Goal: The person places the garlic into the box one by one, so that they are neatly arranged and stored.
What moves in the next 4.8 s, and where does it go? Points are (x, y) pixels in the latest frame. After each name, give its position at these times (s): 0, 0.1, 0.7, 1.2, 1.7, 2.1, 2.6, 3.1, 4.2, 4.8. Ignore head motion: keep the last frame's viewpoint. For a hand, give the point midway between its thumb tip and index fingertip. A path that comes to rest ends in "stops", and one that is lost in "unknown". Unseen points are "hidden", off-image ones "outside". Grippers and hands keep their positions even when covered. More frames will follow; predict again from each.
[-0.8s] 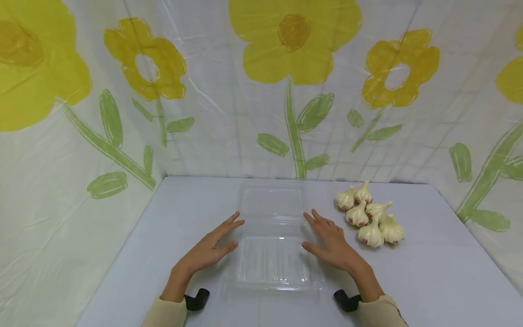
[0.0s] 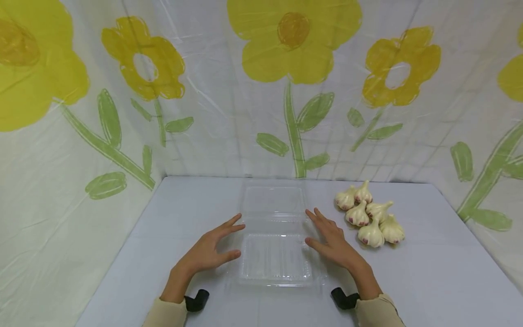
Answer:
right hand: (303, 225) (303, 225) (309, 219) (339, 212) (385, 214) (394, 221) (387, 227) (388, 228) (390, 226) (394, 221)

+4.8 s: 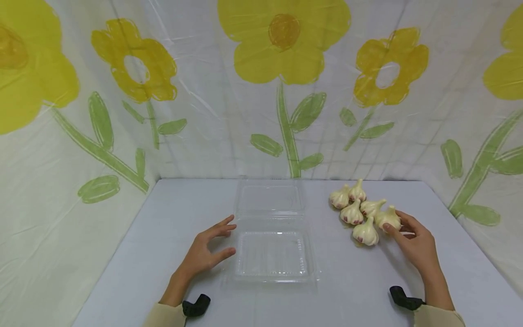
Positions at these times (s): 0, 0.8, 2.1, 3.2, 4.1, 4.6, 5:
white garlic bulb: (388, 222) (385, 215) (355, 214) (331, 220) (298, 225) (286, 226) (273, 227)
right hand: (387, 218) (385, 213) (356, 213) (332, 220) (297, 224) (283, 225) (270, 226)

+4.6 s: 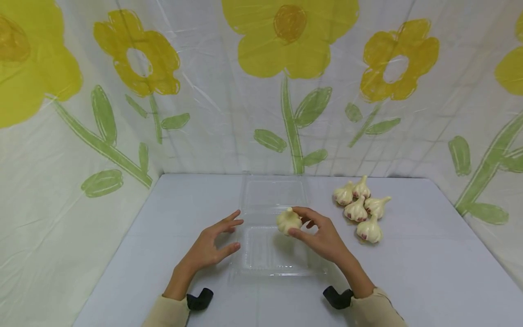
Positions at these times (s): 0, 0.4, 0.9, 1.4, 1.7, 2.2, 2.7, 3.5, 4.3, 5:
white garlic bulb: (289, 223) (277, 223) (265, 225) (258, 231) stops
right hand: (286, 222) (273, 222) (259, 223) (252, 231) (250, 231) (252, 231) (253, 230) (255, 229) (264, 223) (299, 210)

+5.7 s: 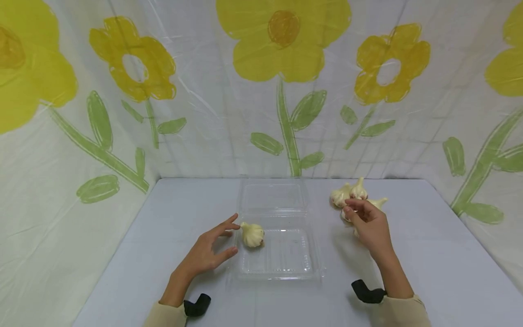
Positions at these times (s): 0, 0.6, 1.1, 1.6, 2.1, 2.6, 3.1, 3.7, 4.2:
white garlic bulb: (366, 232) (366, 232) (366, 232) (365, 230) (361, 231) (359, 230) (356, 228) (352, 225) (347, 225)
right hand: (341, 205) (367, 209) (368, 220) (365, 229) (359, 229) (359, 228) (357, 226) (354, 224) (348, 225)

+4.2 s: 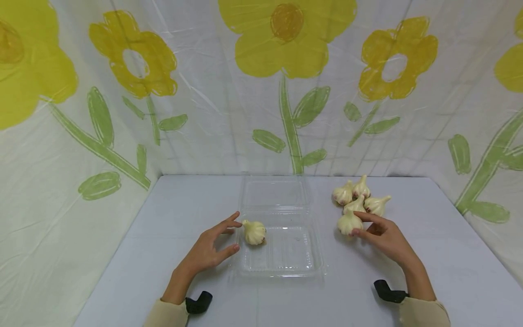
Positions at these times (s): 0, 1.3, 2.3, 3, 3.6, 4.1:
white garlic bulb: (350, 223) (334, 222) (316, 228) (301, 236) (289, 241) (272, 248)
right hand: (351, 224) (337, 221) (319, 227) (302, 233) (289, 239) (272, 247)

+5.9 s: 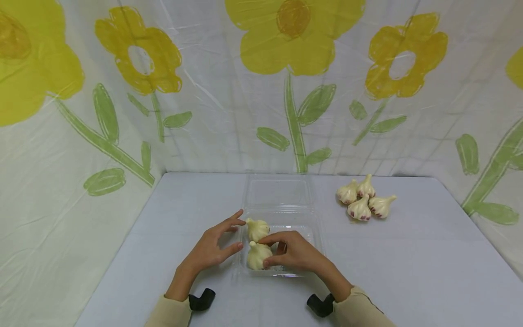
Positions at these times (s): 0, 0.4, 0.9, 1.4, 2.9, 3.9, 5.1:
right hand: (256, 255) (255, 255) (255, 255) (256, 254) (273, 242) (307, 214) (359, 204)

